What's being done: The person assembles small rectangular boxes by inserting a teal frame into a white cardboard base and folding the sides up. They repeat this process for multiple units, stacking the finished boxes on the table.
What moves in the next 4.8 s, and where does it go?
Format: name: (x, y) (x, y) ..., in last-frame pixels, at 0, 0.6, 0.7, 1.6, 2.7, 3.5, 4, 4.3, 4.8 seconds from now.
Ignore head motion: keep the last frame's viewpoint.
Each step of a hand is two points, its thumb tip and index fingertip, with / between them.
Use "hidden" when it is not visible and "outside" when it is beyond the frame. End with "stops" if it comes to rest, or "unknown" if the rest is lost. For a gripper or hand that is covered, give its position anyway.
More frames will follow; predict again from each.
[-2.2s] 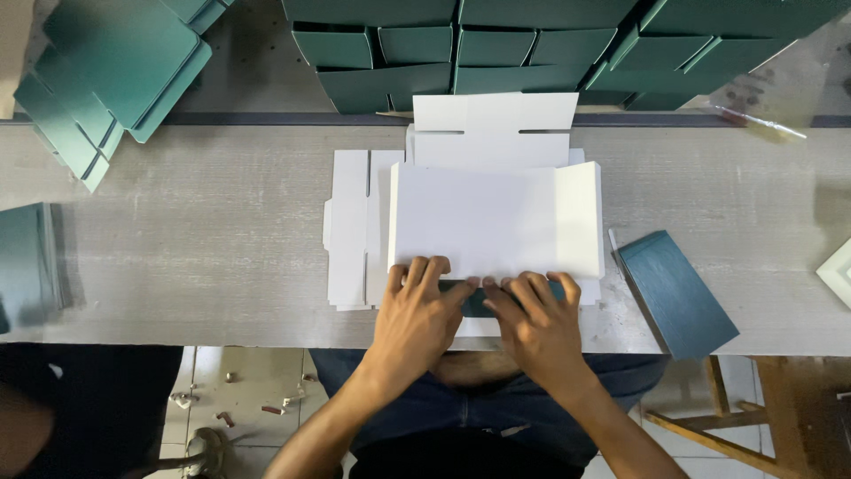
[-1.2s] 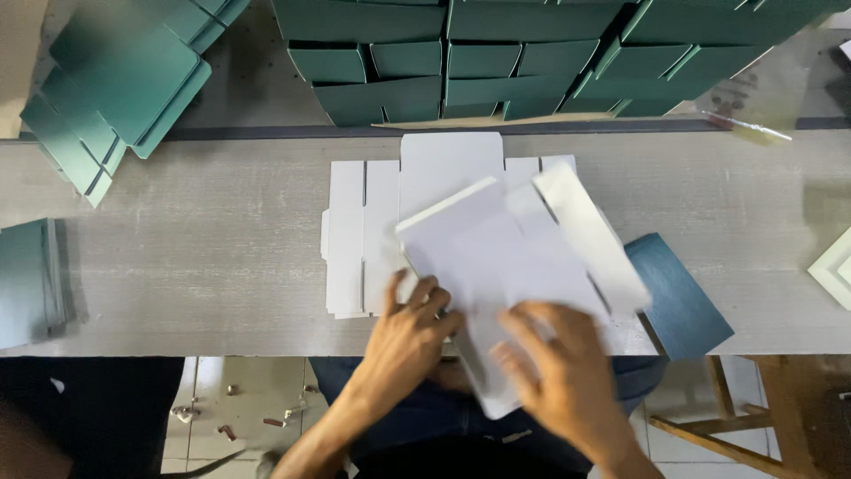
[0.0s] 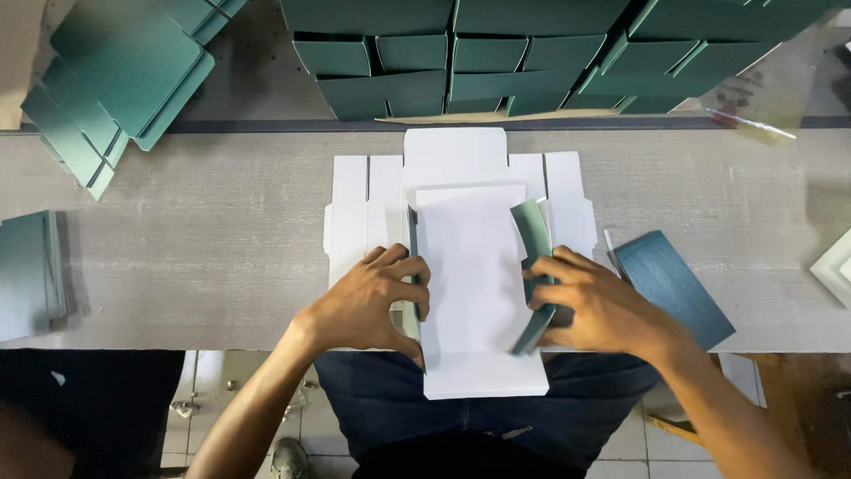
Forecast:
teal and white cardboard box: (476, 286) (477, 283) (475, 284) (480, 281) (483, 253) (486, 260) (484, 261) (487, 260) (497, 275)
left hand: (422, 366)/(419, 320) (435, 344)/(423, 312) (446, 322)/(426, 311) (446, 347)/(473, 295) (450, 309)/(439, 273) (454, 342)/(455, 296) (458, 334)/(446, 318) (468, 335)/(456, 299) (430, 319)/(455, 310)
right hand: (529, 339)/(542, 313) (494, 359)/(533, 312) (493, 347)/(533, 310) (525, 369)/(517, 319) (522, 316)/(535, 286) (485, 324)/(486, 299) (504, 313)/(489, 303) (492, 328)/(497, 293) (523, 357)/(541, 353)

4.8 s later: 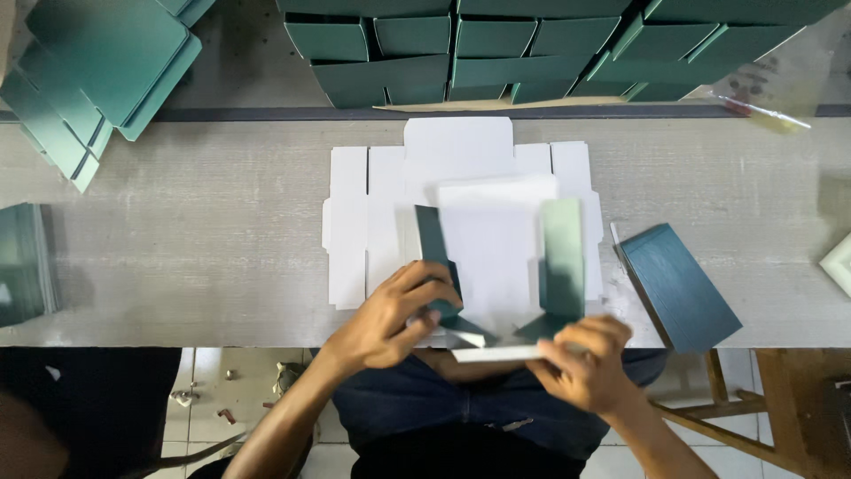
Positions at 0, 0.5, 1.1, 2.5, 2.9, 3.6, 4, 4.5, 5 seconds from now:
left hand: (431, 316)/(457, 306) (443, 291)/(471, 301) (471, 304)/(474, 303) (466, 305)/(465, 299) (471, 318)/(473, 300) (470, 310)/(473, 298) (471, 307)/(474, 301) (472, 302)/(478, 303) (449, 297)/(460, 302)
right hand: (526, 351)/(544, 348) (547, 414)/(557, 398) (562, 326)/(522, 296) (504, 304)/(507, 311) (507, 302)/(508, 316) (510, 304)/(513, 323) (522, 302)/(521, 321) (516, 308)/(515, 322) (640, 330)/(640, 305)

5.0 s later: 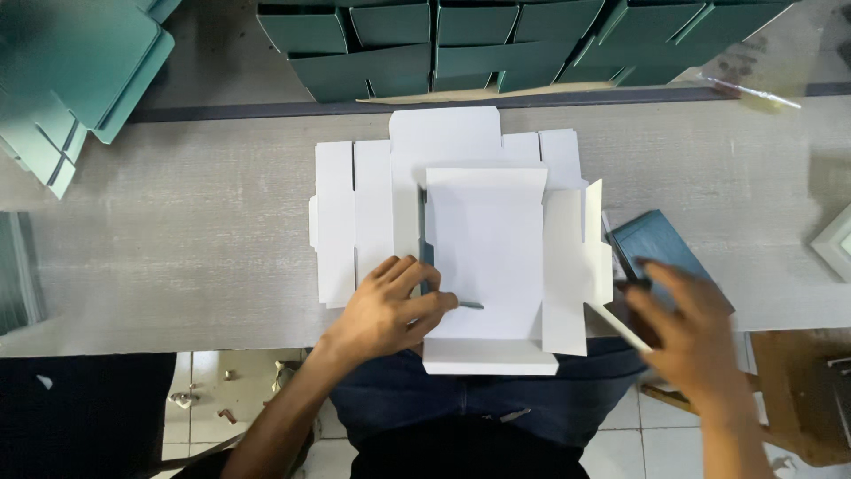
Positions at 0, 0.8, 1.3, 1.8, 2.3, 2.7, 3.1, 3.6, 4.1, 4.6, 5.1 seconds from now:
left hand: (439, 294)/(450, 299) (449, 290)/(453, 296) (456, 293)/(466, 295) (452, 302)/(464, 305) (458, 300)/(469, 302) (418, 326)/(472, 296) (442, 334)/(459, 330) (447, 320)/(446, 285) (463, 329)/(439, 301) (468, 322)/(449, 321) (430, 304)/(439, 313)
right hand: (634, 318)/(632, 293) (539, 298)/(530, 286) (540, 299)/(520, 296) (560, 306)/(529, 306) (555, 301)/(529, 298) (560, 319)/(526, 293) (557, 300)/(527, 298) (541, 306)/(552, 293) (528, 317)/(543, 297) (524, 307)/(532, 309) (514, 324)/(535, 316)

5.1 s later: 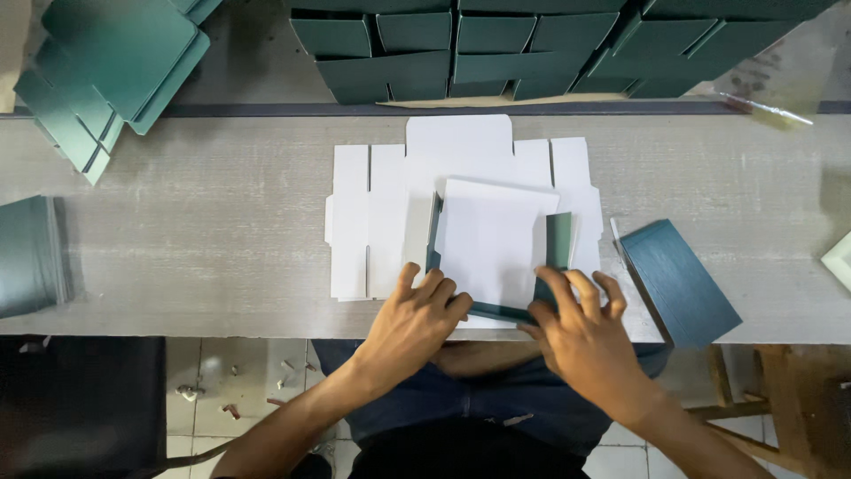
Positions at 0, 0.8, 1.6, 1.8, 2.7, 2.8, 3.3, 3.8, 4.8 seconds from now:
teal and white cardboard box: (495, 253) (485, 248) (485, 249) (486, 249) (467, 242) (468, 242) (468, 241) (467, 241) (472, 249)
left hand: (441, 300)/(448, 309) (456, 310)/(459, 301) (463, 316)/(456, 305) (482, 328)/(456, 307) (467, 338)/(461, 293) (475, 336)/(463, 294) (482, 330)/(470, 307) (455, 328)/(451, 316) (434, 311)/(445, 303)
right hand: (522, 324)/(543, 317) (470, 349)/(484, 318) (468, 338)/(483, 318) (483, 344)/(486, 330) (478, 318)/(479, 311) (484, 324)/(485, 305) (493, 319)/(492, 296) (496, 312)/(491, 292) (486, 315)/(492, 310)

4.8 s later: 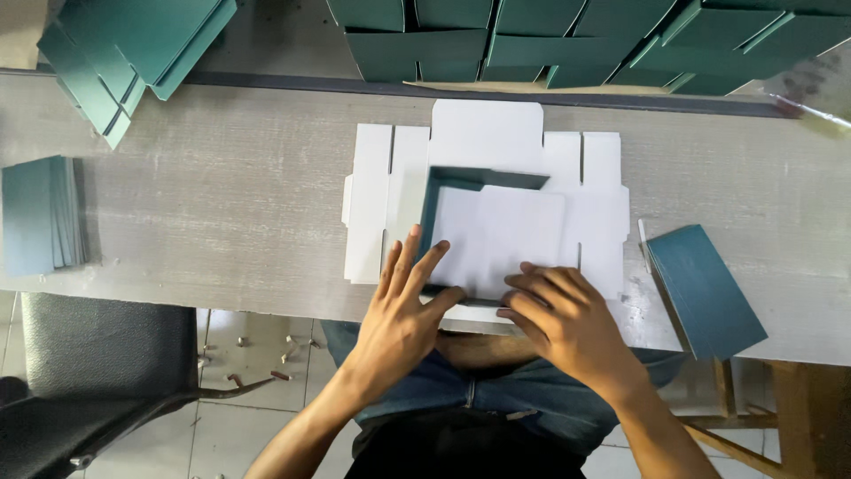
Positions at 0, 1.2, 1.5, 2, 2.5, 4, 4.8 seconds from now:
teal and white cardboard box: (492, 242) (479, 262) (479, 262) (478, 260) (487, 265) (490, 256) (490, 255)
left hand: (449, 302)/(460, 296) (452, 299)/(457, 233) (442, 295)/(454, 246) (456, 300)/(456, 232) (449, 267)/(457, 255) (451, 275)/(463, 276) (437, 302)/(470, 266)
right hand: (502, 310)/(509, 306) (544, 305)/(522, 252) (532, 305)/(535, 258) (519, 301)/(535, 259) (521, 261)/(537, 259) (530, 264)/(517, 264) (563, 311)/(520, 264)

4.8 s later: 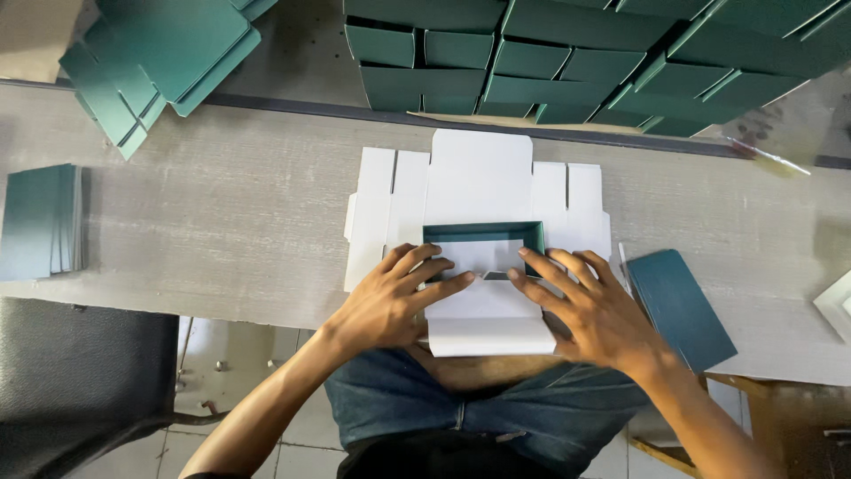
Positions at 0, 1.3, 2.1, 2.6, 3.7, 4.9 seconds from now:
teal and white cardboard box: (485, 271) (492, 282) (475, 294) (473, 294) (476, 293) (515, 276)
left hand: (434, 316)/(467, 280) (477, 329)/(457, 279) (432, 293)/(447, 297) (434, 296)/(445, 295) (432, 299)/(444, 291) (491, 340)/(479, 307)
right hand: (552, 327)/(514, 280) (530, 309)/(542, 304) (465, 358)/(484, 343) (469, 360)/(488, 340) (474, 349)/(498, 354) (507, 324)/(503, 308)

